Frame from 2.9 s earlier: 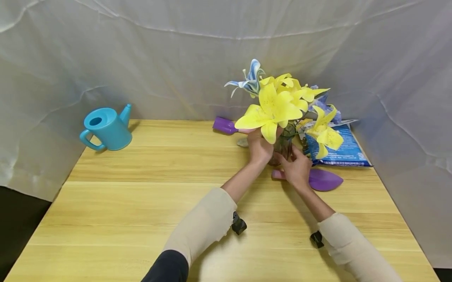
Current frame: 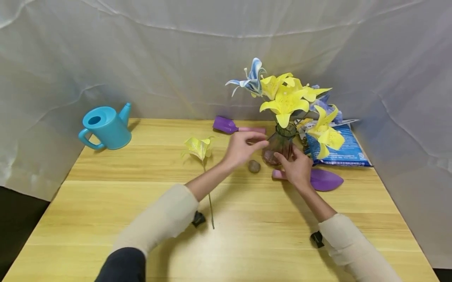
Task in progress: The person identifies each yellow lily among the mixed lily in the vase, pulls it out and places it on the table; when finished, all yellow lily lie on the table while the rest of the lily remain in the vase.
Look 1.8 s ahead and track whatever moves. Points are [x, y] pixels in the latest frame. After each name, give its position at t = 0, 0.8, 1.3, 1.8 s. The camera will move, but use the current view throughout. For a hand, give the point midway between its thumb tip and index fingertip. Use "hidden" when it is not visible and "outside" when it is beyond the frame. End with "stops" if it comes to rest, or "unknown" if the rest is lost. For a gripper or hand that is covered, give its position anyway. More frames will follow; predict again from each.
yellow lily: [324, 132] [325, 133] [359, 142] [319, 135]
left hand: [269, 141] [300, 133] [323, 135] [299, 146]

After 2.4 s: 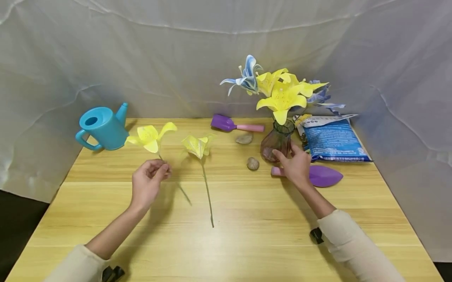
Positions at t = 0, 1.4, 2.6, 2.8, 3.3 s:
yellow lily: [282, 103] [282, 103] [287, 104] [292, 105] [308, 91]

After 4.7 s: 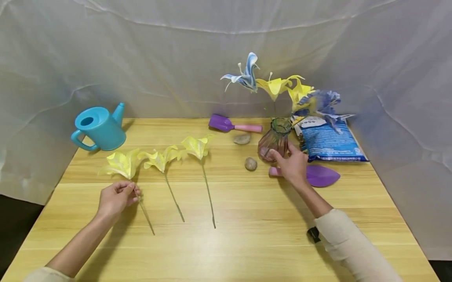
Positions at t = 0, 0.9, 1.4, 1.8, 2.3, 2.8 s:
yellow lily: [274, 89] [274, 89] [274, 89] [274, 89] [266, 87] [242, 67]
left hand: [136, 183] [159, 181] [237, 145] [260, 116] [273, 110] [261, 92]

